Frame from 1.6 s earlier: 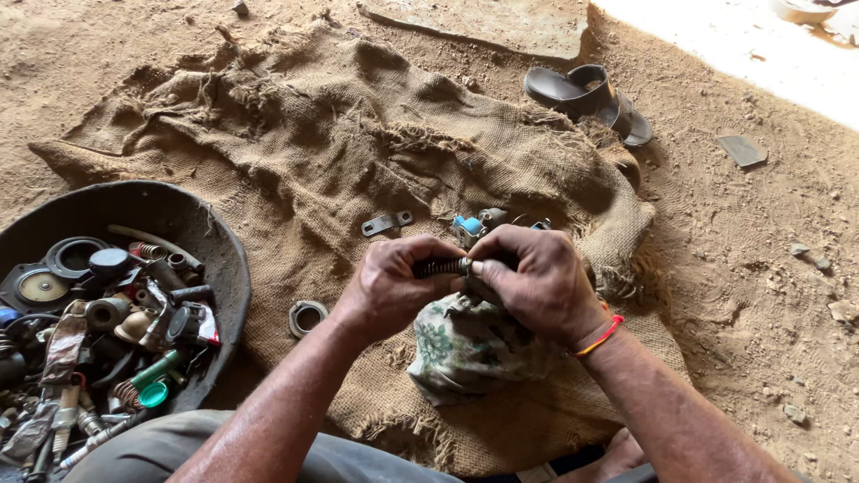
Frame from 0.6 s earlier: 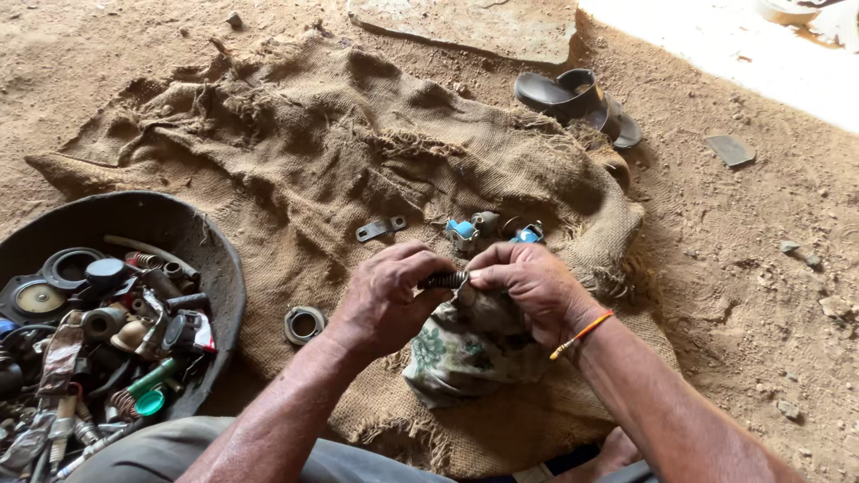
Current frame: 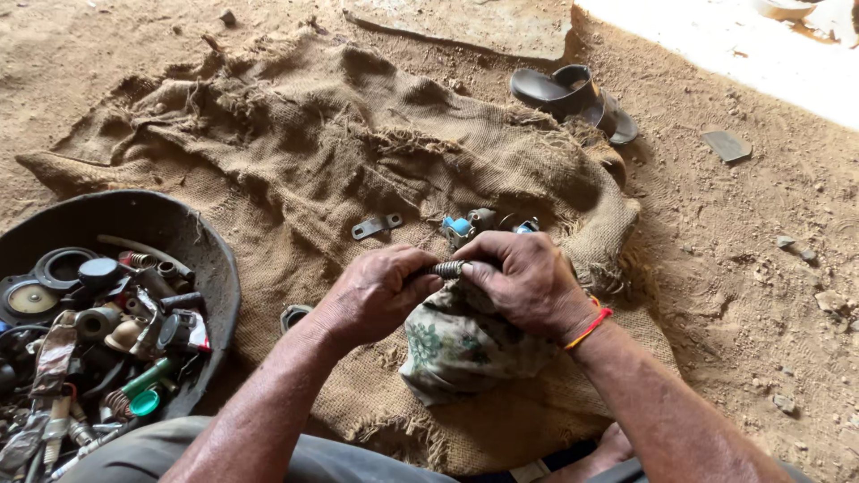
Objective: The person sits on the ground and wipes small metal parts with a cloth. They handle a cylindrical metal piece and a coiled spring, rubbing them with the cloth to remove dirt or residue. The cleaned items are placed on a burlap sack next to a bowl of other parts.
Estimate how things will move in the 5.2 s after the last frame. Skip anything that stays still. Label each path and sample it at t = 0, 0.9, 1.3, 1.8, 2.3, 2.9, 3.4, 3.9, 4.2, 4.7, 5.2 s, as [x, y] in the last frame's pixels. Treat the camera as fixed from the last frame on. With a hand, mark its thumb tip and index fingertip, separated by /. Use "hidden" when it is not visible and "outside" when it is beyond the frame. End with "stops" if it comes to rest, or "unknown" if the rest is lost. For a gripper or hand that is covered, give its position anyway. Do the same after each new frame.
small coiled metal spring: [444, 270] [441, 267] [437, 282] [440, 267] [435, 269] [435, 274] [430, 264] [427, 264] [432, 270] [431, 271] [432, 277]
right hand: [464, 269]/[460, 265] [462, 267]/[460, 256] [459, 288]/[455, 296] [468, 270]/[471, 270] [469, 271]/[470, 281] [461, 280]/[456, 282] [454, 281]/[460, 262] [456, 266]/[454, 259] [462, 266]/[459, 264] [462, 269]/[452, 265] [463, 272]/[459, 259]

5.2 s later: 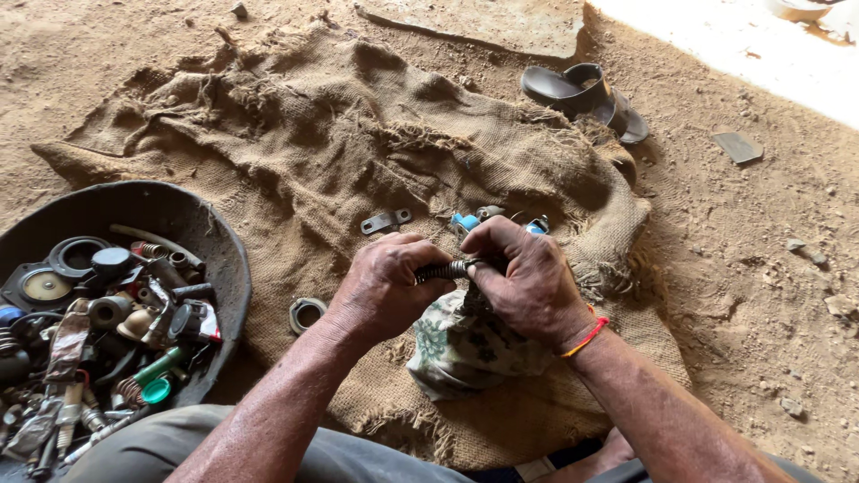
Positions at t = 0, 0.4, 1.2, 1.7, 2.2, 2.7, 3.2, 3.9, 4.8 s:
small coiled metal spring: [442, 271] [443, 274] [432, 255] [436, 264] [434, 266] [444, 257] [456, 270] [441, 255] [446, 256]
left hand: [454, 285]/[445, 270] [455, 292]/[450, 271] [443, 270]/[443, 253] [454, 280]/[456, 259] [448, 278]/[446, 271] [448, 266]/[443, 260] [446, 266]/[446, 289] [452, 261]/[447, 245] [449, 259]/[447, 248]
right hand: [472, 267]/[468, 254] [472, 274]/[474, 267] [456, 266]/[447, 256] [468, 266]/[463, 262] [464, 271]/[455, 265] [465, 261]/[477, 256] [464, 271]/[469, 257] [468, 264]/[458, 263] [477, 265]/[467, 272]

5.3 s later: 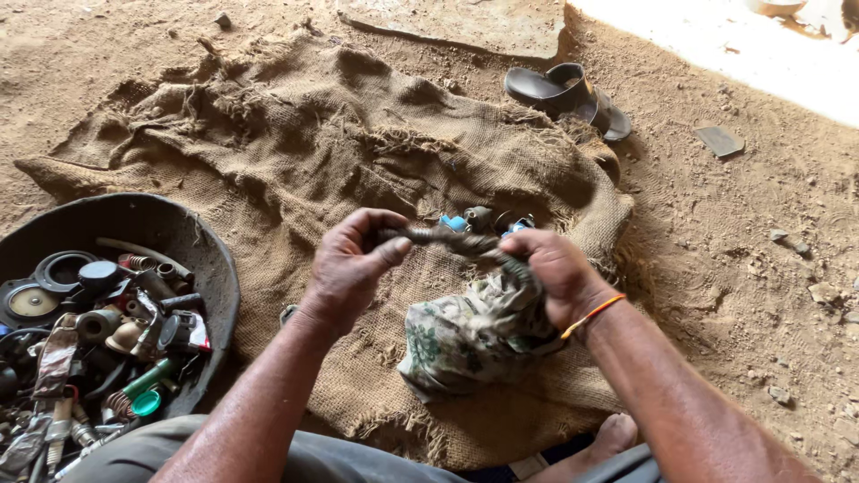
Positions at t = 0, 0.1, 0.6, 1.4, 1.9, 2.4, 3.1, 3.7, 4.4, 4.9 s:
small coiled metal spring: [409, 235] [387, 224] [406, 233] [399, 248] [428, 253] [417, 254] [417, 247] [419, 255] [439, 251] [428, 261]
green camouflage cloth rag: [475, 330] [483, 325] [479, 329] [481, 292] [483, 277] [455, 284] [493, 276] [441, 313] [459, 310] [456, 311]
left hand: [407, 244]/[404, 230] [390, 230]/[387, 216] [383, 228]/[405, 227] [383, 233]/[415, 241] [417, 248]/[424, 232] [421, 249]/[426, 249] [393, 240]/[398, 223] [397, 235]/[403, 251] [423, 245]/[427, 244] [428, 255]/[432, 258]
right hand: [506, 243]/[503, 254] [526, 235]/[520, 245] [526, 237]/[520, 220] [489, 231]/[493, 245] [500, 209]/[493, 222] [446, 273]/[442, 266] [531, 220]/[526, 216] [434, 266]/[431, 259] [454, 259]/[448, 252] [446, 270]/[438, 264]

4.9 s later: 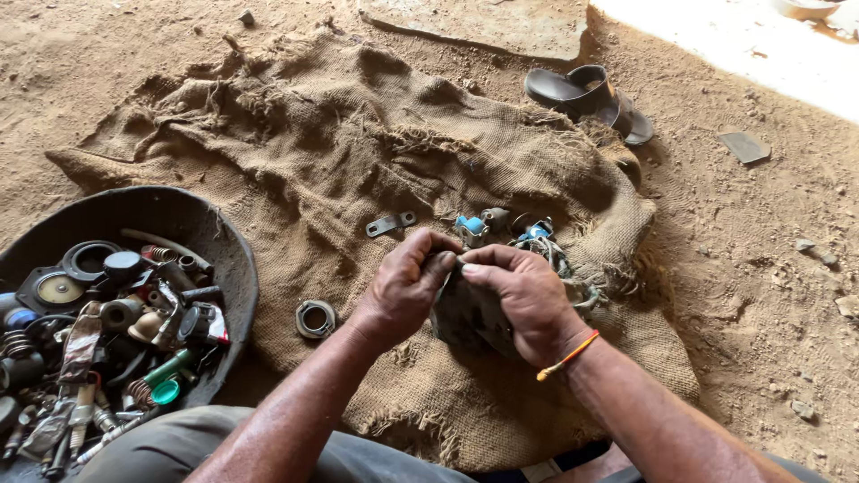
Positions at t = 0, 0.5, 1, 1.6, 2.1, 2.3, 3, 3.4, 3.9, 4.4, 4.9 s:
small coiled metal spring: [450, 260] [445, 258] [419, 245] hidden hidden hidden hidden [430, 293] [448, 303] [423, 266] [436, 266]
green camouflage cloth rag: [476, 311] [476, 316] [489, 283] [487, 291] [475, 275] [474, 290] [589, 330] [541, 310] [527, 304] [553, 326] [590, 296]
left hand: [450, 254]/[454, 257] [420, 229]/[437, 257] [403, 224]/[420, 225] [443, 252]/[448, 250] [389, 228]/[393, 229] [419, 253]/[422, 257] [492, 290]/[487, 246] [447, 257]/[448, 261] [467, 264]/[466, 274] [413, 248]/[418, 226] [414, 241]/[427, 247]
right hand: [468, 269]/[459, 263] [461, 273]/[452, 261] [520, 227]/[513, 222] [508, 231]/[492, 220] [559, 247]/[560, 248] [542, 282]/[540, 272] [521, 236]/[528, 249] [513, 270]/[511, 266] [504, 233]/[496, 232] [507, 217]/[500, 228] [456, 272]/[452, 264]

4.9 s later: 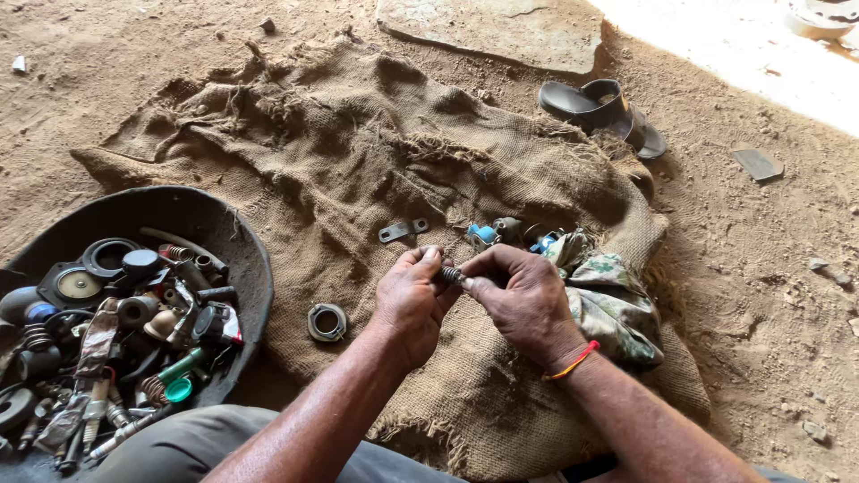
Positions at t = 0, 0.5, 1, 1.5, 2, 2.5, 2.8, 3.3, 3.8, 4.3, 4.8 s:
small coiled metal spring: [450, 274] [453, 267] [463, 271] [466, 266] [455, 262] [451, 262] [459, 263] [450, 269] stops
left hand: [428, 249]/[441, 254] [445, 252]/[447, 249] [455, 252]/[458, 267] [459, 251]/[461, 256] [468, 260]/[462, 252] [459, 257]/[457, 248] [470, 267]/[463, 236] [464, 262]/[458, 260] [472, 270]/[468, 243] [462, 260]/[460, 247] [469, 268]/[465, 261]
right hand: [470, 280]/[466, 272] [476, 277]/[471, 265] [478, 270]/[482, 260] [486, 267]/[491, 247] [487, 268]/[489, 267] [484, 270]/[482, 263] [484, 273]/[485, 269] [484, 275]/[479, 267] [486, 274]/[489, 271] [481, 278]/[480, 268] [487, 279]/[487, 279]

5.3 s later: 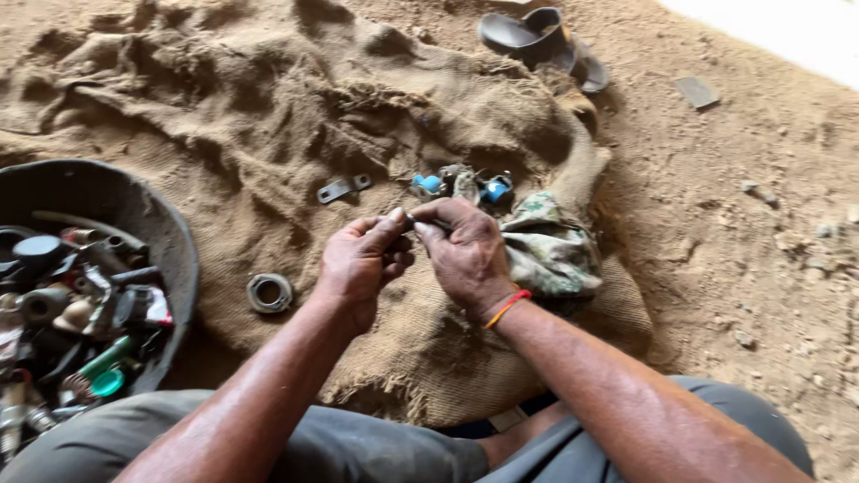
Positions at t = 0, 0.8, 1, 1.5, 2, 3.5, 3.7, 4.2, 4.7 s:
small coiled metal spring: [404, 224] [401, 224] [395, 222] [392, 224] [401, 223] [387, 211] [404, 214] [407, 226] [417, 210]
left hand: [396, 213]/[399, 224] [413, 230]/[406, 214] [416, 232]/[407, 215] [410, 230]/[401, 214] [419, 233]/[414, 215] [391, 214]/[387, 200] [387, 206]/[401, 215] [413, 231]/[414, 216] [399, 211]/[402, 206]
right hand: [420, 226]/[414, 218] [431, 220]/[430, 199] [428, 216]/[436, 192] [421, 229]/[423, 196] [429, 220]/[424, 212] [421, 218]/[415, 215] [427, 211]/[422, 213] [429, 218]/[433, 193] [434, 215]/[429, 209]

